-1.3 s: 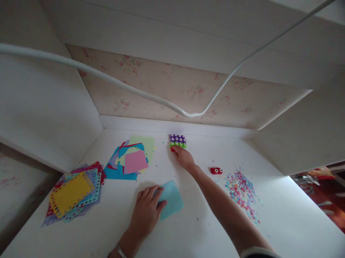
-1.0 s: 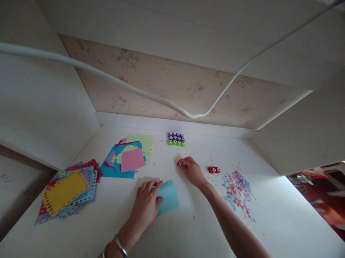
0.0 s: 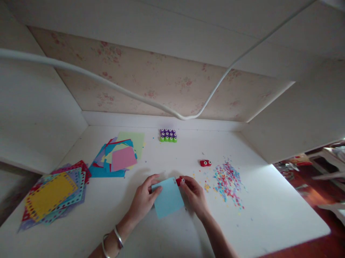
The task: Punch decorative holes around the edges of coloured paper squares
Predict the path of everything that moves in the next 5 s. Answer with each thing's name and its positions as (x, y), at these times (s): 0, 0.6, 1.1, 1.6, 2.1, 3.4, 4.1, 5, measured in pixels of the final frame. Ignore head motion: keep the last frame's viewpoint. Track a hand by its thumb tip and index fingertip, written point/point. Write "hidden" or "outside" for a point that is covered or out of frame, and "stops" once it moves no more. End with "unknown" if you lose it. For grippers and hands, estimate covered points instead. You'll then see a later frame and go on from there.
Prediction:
small red craft punch: (180, 181) (179, 181) (178, 181) (177, 182) (178, 181) (178, 182) (173, 187) (171, 185)
left hand: (161, 186)/(159, 176) (161, 186)/(159, 177) (161, 186)/(159, 178) (161, 188)/(161, 180) (160, 186)/(161, 184) (162, 191)/(163, 184) (163, 194)/(164, 186) (167, 204)/(168, 189)
right hand: (182, 182)/(180, 178) (180, 183)/(179, 178) (179, 184)/(178, 179) (178, 184)/(177, 179) (179, 186)/(178, 181) (179, 187)/(178, 182) (179, 183)/(176, 182) (175, 184)/(173, 184)

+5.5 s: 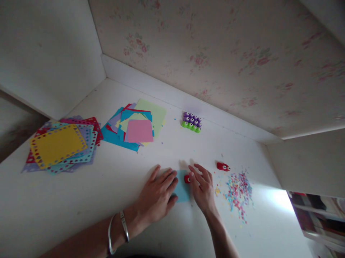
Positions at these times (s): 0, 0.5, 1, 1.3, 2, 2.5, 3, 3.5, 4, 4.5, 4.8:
light blue paper square: (180, 186) (180, 186) (181, 185) (181, 188) (177, 198) (175, 199) (173, 197) (175, 199) (177, 189) stops
small red craft punch: (188, 179) (187, 179) (189, 178) (193, 182) (197, 195) (202, 192) (217, 189) (247, 180) (242, 173) stops
left hand: (178, 197)/(182, 182) (178, 196)/(181, 181) (177, 194)/(182, 180) (176, 196)/(181, 182) (177, 185)/(177, 171) (176, 185)/(180, 178) (173, 182)/(177, 174) (174, 186)/(179, 181) (173, 182)/(178, 180) (173, 184)/(178, 183) (173, 185)/(176, 181)
right hand: (193, 174)/(189, 167) (191, 175)/(186, 169) (189, 175)/(185, 166) (194, 175)/(189, 167) (192, 193)/(185, 185) (195, 189)/(190, 181) (211, 187)/(208, 178) (242, 180)/(236, 173) (236, 171)/(231, 165) (238, 171)/(234, 164) (221, 153)/(215, 148)

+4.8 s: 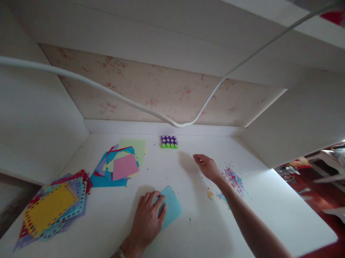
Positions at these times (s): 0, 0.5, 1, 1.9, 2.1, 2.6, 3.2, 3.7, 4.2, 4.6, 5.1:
light blue paper square: (169, 206) (168, 200) (167, 200) (163, 194) (164, 196) (165, 196) (165, 197) (165, 197) (166, 199) stops
small green craft punch: (176, 146) (178, 151) (183, 187) (184, 193) (183, 193) (181, 193) (181, 192) (181, 193) (181, 194) (181, 193) (180, 196)
left hand: (164, 204)/(166, 199) (165, 207)/(163, 190) (161, 205)/(162, 190) (162, 195)/(151, 177) (163, 197)/(152, 177) (164, 199)/(154, 178) (165, 199)/(155, 179) (165, 199)/(154, 179) (164, 200)/(156, 180) (166, 202)/(162, 183) (166, 203)/(168, 194)
right hand: (197, 158)/(192, 157) (179, 152)/(176, 149) (186, 190)/(183, 184) (185, 198)/(184, 190) (184, 197)/(183, 189) (182, 197)/(182, 190) (182, 196)/(182, 190) (182, 199)/(181, 193) (181, 199)/(181, 192) (182, 199)/(181, 193) (181, 202)/(180, 196)

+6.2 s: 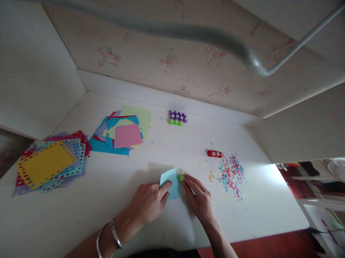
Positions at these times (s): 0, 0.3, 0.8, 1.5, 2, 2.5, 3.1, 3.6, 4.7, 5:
left hand: (168, 193)/(173, 184) (167, 190)/(174, 182) (170, 186)/(173, 178) (172, 187)/(173, 178) (174, 187)/(173, 178) (175, 198)/(176, 183) (172, 201)/(174, 183) (170, 200)/(172, 183) (174, 202)/(172, 183) (174, 202)/(172, 184)
right hand: (186, 186)/(182, 179) (187, 185)/(184, 178) (189, 184)/(186, 179) (189, 182)/(187, 177) (189, 182)/(187, 177) (186, 186)/(181, 181) (185, 187)/(180, 181) (196, 183)/(192, 189) (181, 173)/(189, 192) (174, 174)/(181, 191)

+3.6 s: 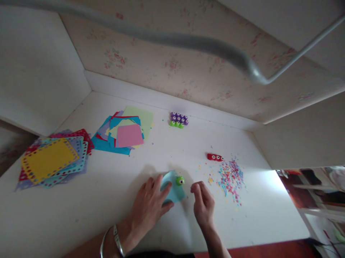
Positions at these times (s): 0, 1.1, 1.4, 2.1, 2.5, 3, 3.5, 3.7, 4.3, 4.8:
small green craft punch: (180, 181) (177, 179) (177, 176) (179, 182) (185, 183) (222, 168) (224, 152) stops
left hand: (169, 202)/(171, 184) (172, 203)/(171, 185) (172, 203)/(171, 185) (173, 201)/(171, 185) (170, 196)/(171, 183) (166, 193)/(171, 183) (166, 192)/(171, 182) (166, 192)/(171, 182) (166, 192)/(172, 182) (161, 181)/(162, 169)
right hand: (195, 185)/(191, 191) (180, 174)/(187, 194) (174, 175)/(180, 193) (182, 180)/(180, 181) (189, 185)/(185, 181) (225, 167)/(223, 163) (225, 150)/(224, 150) (225, 150)/(222, 149) (227, 153)/(220, 149) (186, 131)/(183, 124)

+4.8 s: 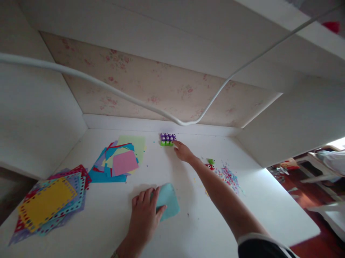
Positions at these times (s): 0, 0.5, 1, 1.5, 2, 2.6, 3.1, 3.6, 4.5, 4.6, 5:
small green craft punch: (171, 144) (175, 153) (179, 186) (180, 189) (178, 190) (176, 194) (175, 195) stops
left hand: (160, 202)/(159, 189) (159, 201)/(159, 185) (161, 192)/(152, 180) (160, 193)/(152, 180) (160, 194)/(153, 181) (163, 201)/(160, 184) (164, 202)/(162, 187) stops
right hand: (176, 148)/(172, 143) (175, 153)/(173, 152) (182, 187)/(181, 184) (181, 190)/(180, 186) (179, 193)/(178, 188) (177, 198)/(176, 192) (178, 200)/(176, 193) (186, 192)/(185, 197) (172, 183)/(183, 200) stops

